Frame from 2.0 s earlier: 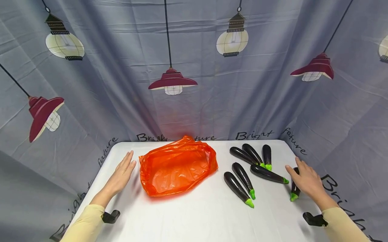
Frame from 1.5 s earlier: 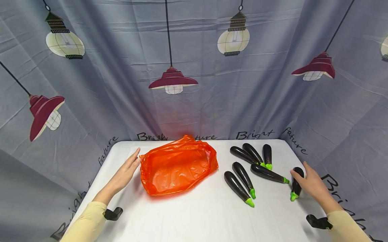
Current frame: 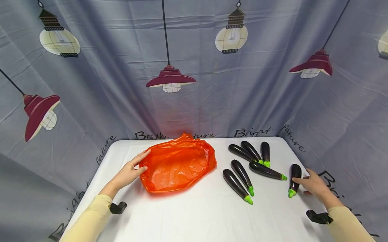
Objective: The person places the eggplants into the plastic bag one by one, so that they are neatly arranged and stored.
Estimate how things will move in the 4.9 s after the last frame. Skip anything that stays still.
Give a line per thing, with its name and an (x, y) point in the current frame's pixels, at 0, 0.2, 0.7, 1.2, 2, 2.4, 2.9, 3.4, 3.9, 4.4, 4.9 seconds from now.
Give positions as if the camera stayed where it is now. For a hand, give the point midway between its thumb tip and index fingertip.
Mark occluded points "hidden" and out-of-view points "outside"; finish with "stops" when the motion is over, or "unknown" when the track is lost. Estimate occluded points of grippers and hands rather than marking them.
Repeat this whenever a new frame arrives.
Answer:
dark purple eggplant with green stem: (295, 180) (295, 180) (294, 180) (294, 179) (295, 179) (297, 175) (282, 163) (257, 160) (237, 162) (221, 164) (211, 165)
right hand: (306, 175) (306, 175) (304, 175) (305, 175) (305, 175) (307, 171) (291, 161) (267, 156) (245, 157) (228, 158) (217, 160)

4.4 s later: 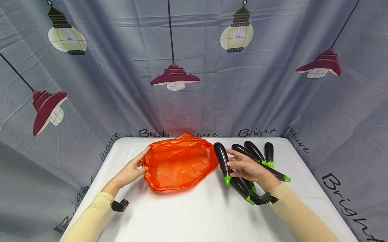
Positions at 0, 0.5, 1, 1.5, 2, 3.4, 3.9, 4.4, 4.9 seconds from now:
dark purple eggplant with green stem: (222, 163) (213, 164) (203, 166) (192, 169) (182, 169) (165, 167) (161, 169) (161, 171) (160, 173)
right hand: (230, 157) (220, 159) (210, 161) (198, 164) (188, 163) (168, 162) (164, 164) (162, 166) (161, 168)

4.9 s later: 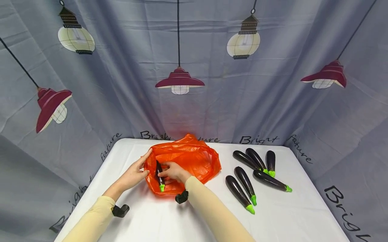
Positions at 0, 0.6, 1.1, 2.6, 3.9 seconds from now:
right hand: (161, 171) (167, 169) (176, 169) (228, 161) (266, 164)

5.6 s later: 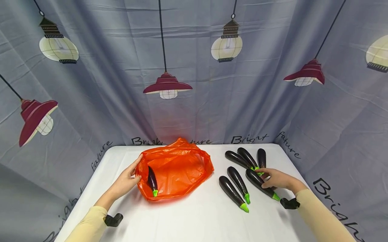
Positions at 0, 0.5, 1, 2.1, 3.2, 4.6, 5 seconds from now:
dark purple eggplant with green stem: (262, 184) (261, 186) (260, 187) (260, 184) (246, 171) (213, 170) (203, 172)
right hand: (263, 180) (263, 180) (263, 180) (264, 177) (253, 165) (219, 163) (208, 166)

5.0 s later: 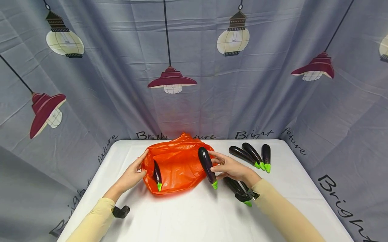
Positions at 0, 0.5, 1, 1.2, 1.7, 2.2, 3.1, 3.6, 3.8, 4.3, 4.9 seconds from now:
dark purple eggplant with green stem: (207, 167) (195, 171) (184, 173) (181, 173) (174, 170) (169, 166) (164, 166) (162, 168) stops
right hand: (212, 161) (199, 165) (187, 167) (184, 168) (178, 164) (172, 161) (166, 161) (164, 164) (164, 165) (164, 165) (167, 164)

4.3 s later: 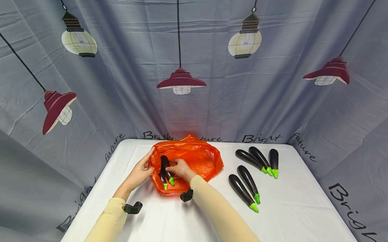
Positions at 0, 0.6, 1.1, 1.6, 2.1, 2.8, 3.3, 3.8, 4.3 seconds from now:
right hand: (170, 166) (173, 165) (176, 165) (178, 165) (186, 163) (199, 160) (216, 157) (233, 157) (245, 157)

